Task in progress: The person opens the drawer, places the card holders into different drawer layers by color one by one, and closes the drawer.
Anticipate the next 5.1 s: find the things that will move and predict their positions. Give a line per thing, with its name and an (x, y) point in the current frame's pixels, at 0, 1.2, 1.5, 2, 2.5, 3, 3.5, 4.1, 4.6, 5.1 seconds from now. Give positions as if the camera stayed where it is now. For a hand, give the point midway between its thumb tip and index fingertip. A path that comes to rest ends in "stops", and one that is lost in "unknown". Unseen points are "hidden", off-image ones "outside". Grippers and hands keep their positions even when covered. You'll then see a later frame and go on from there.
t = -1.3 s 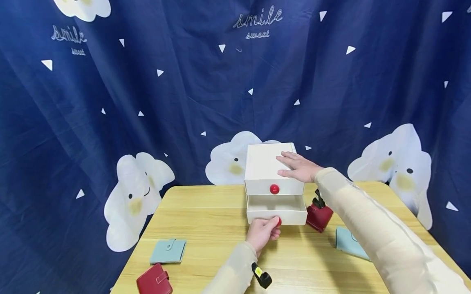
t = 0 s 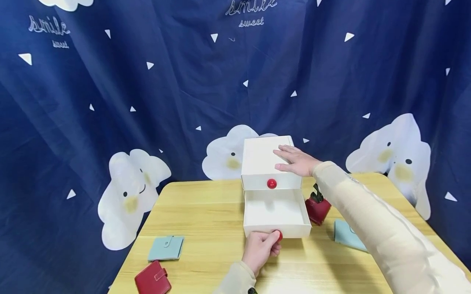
left hand: (281, 239) (281, 252) (278, 255) (260, 265) (235, 258) (201, 245) (163, 248) (154, 275) (153, 282) (153, 283)

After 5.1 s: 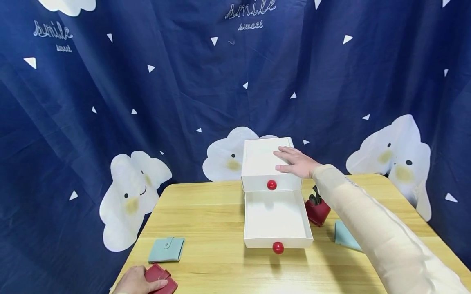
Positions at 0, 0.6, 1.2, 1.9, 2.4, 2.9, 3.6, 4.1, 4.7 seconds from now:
red card holder: (159, 281) (175, 278) (199, 267) (213, 257) (212, 254) stops
left hand: (153, 284) (170, 276) (197, 259) (214, 246) (213, 242) (204, 250) (211, 259) (210, 256) (208, 250)

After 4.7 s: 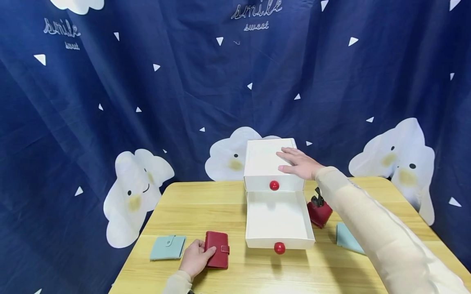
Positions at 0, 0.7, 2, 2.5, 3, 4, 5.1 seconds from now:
red card holder: (216, 250) (216, 249) (220, 224) (235, 215) (251, 212) (265, 211) (282, 210)
left hand: (210, 249) (210, 247) (212, 222) (226, 214) (243, 210) (258, 208) (278, 208)

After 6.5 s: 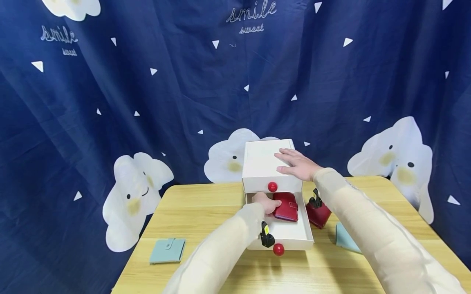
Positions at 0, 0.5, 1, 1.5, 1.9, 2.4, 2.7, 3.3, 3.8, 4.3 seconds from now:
left hand: (275, 203) (276, 206) (275, 206) (275, 207) (277, 206) (277, 204) (272, 194) (261, 169) (267, 165) unknown

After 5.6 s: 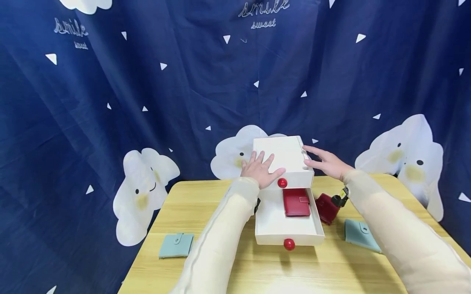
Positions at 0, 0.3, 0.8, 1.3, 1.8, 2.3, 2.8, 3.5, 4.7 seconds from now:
right hand: (304, 155) (312, 160) (327, 173) (334, 189) (335, 206) (333, 213) (332, 213) (330, 212) (327, 203)

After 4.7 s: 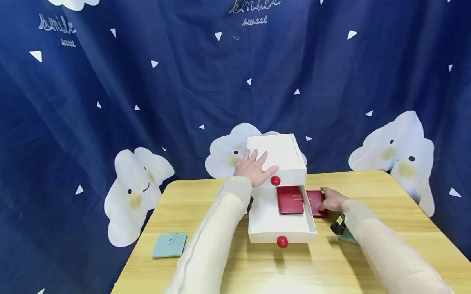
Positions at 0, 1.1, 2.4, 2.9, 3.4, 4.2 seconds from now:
red card holder: (316, 203) (316, 203) (316, 202) (318, 200) (324, 194) (327, 190)
right hand: (321, 200) (315, 205) (317, 202) (321, 200) (328, 193) (333, 188)

